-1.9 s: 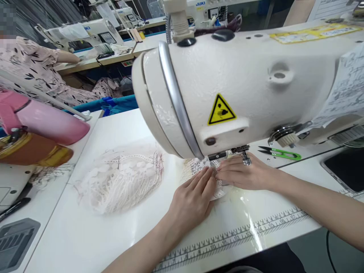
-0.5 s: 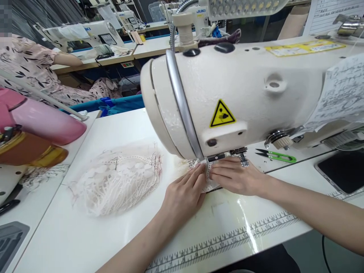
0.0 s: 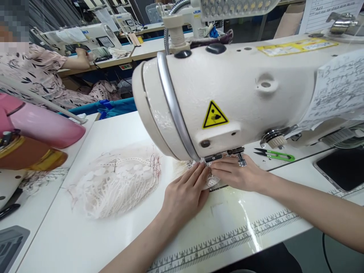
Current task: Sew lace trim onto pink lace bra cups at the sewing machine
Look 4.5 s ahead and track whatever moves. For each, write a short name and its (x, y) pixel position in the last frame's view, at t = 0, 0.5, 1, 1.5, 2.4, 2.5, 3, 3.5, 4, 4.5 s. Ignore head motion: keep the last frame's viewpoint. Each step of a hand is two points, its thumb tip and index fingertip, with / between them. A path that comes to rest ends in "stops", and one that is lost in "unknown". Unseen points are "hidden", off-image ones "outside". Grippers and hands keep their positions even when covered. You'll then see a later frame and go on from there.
pink lace bra cup: (202, 173) (201, 172) (199, 170) (197, 171) (195, 169) (196, 168) (195, 168) (193, 167) (192, 165) (189, 161)
left hand: (204, 184)/(211, 169) (206, 181)/(212, 167) (207, 183)/(212, 175) (195, 183)/(208, 171) (204, 183)/(210, 167) (204, 182)/(210, 166) (209, 182)/(212, 164) (206, 184)/(213, 171) (200, 182)/(207, 169) (199, 180)/(205, 166)
right hand: (221, 169)/(216, 172) (223, 164)/(219, 170) (227, 161)/(217, 166) (215, 170)/(208, 175) (219, 170)/(215, 175) (219, 169)/(215, 173) (219, 166)/(216, 168) (220, 166)/(217, 167) (219, 172)/(210, 176) (219, 169)/(210, 172)

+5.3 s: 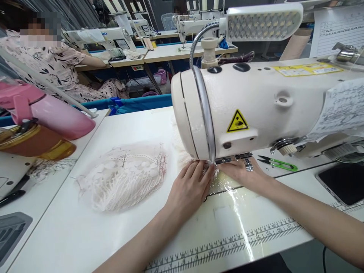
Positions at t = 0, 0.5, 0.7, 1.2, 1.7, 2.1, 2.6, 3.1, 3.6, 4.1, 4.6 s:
pink lace bra cup: (191, 159) (189, 160) (189, 160) (189, 160) (188, 160) (185, 154) (186, 148) (186, 148) hidden hidden hidden
pink lace bra cup: (123, 180) (123, 180) (123, 180) (123, 180) (123, 180) (123, 180) (123, 180) (203, 196) (218, 203) (209, 195) (209, 191)
left hand: (210, 178)/(214, 166) (210, 180)/(218, 167) (208, 183)/(216, 169) (210, 179)/(211, 166) (209, 178)/(211, 165) (211, 178)/(209, 165) (179, 153)/(181, 139) (211, 222)/(220, 208) (215, 191)/(218, 175) (209, 181)/(214, 166) (208, 180)/(214, 165)
right hand: (224, 168)/(214, 167) (226, 168)/(215, 167) (227, 172)/(218, 167) (219, 178)/(214, 166) (218, 175)/(215, 163) (225, 168)/(221, 164) (230, 170)/(225, 168) (227, 168)/(220, 161) (230, 174)/(220, 179) (229, 173)/(218, 171) (231, 171)/(218, 169)

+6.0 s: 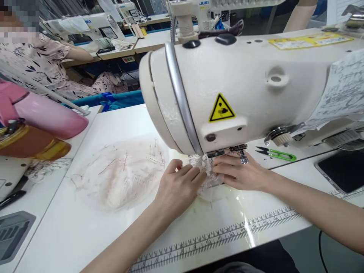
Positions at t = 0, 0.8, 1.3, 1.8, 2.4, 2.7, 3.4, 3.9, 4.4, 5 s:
pink lace bra cup: (205, 176) (203, 175) (204, 173) (206, 171) (200, 172) (201, 170) (202, 168) (204, 166) (204, 166) (198, 165)
left hand: (190, 175)/(203, 176) (196, 180)/(211, 164) (198, 182)/(211, 161) (205, 180)/(213, 160) (193, 180)/(210, 165) (195, 180)/(208, 164) (205, 180)/(209, 162) (207, 177)/(212, 159) (200, 180)/(210, 167) (200, 180)/(206, 180)

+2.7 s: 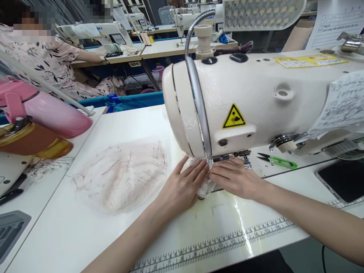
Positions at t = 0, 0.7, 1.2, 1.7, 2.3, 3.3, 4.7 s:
left hand: (197, 184)/(211, 168) (207, 184)/(212, 166) (209, 181)/(214, 164) (202, 184)/(213, 171) (203, 184)/(208, 184) (203, 189)/(214, 167) (207, 187)/(215, 166)
right hand: (221, 174)/(212, 176) (224, 170)/(220, 173) (224, 166)/(222, 167) (225, 168)/(217, 168) (217, 181)/(212, 179) (214, 188)/(212, 191) (226, 170)/(224, 176)

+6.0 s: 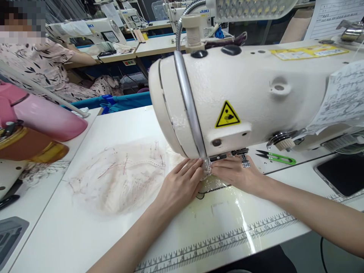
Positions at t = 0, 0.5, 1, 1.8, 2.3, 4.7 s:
pink lace bra cup: (199, 166) (195, 161) (189, 161) (188, 160) (186, 159) (185, 163)
left hand: (200, 177)/(204, 173) (202, 179)/(211, 166) (203, 177)/(212, 163) (205, 176)/(211, 163) (205, 174)/(208, 161) (157, 181)/(161, 184)
right hand: (222, 168)/(214, 173) (219, 164)/(213, 166) (221, 163)/(209, 161) (218, 170)/(213, 163) (217, 170)/(211, 162) (223, 165)/(221, 160)

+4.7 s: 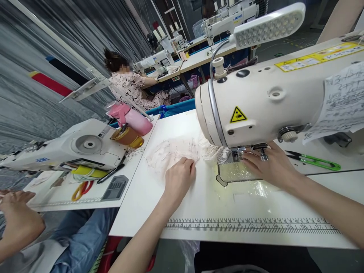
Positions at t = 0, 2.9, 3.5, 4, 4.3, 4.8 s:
pink lace bra cup: (173, 155) (233, 180) (229, 171) (230, 168) stops
left hand: (192, 164)/(195, 168) (236, 172)/(237, 157) (223, 192)/(229, 189) (233, 175)/(239, 177) (229, 174)/(236, 177) (228, 180)/(239, 173)
right hand: (245, 159)/(244, 155) (253, 157)/(239, 154) (254, 170)/(246, 173) (250, 172)/(242, 173) (244, 173)/(242, 176) (244, 173)/(240, 172)

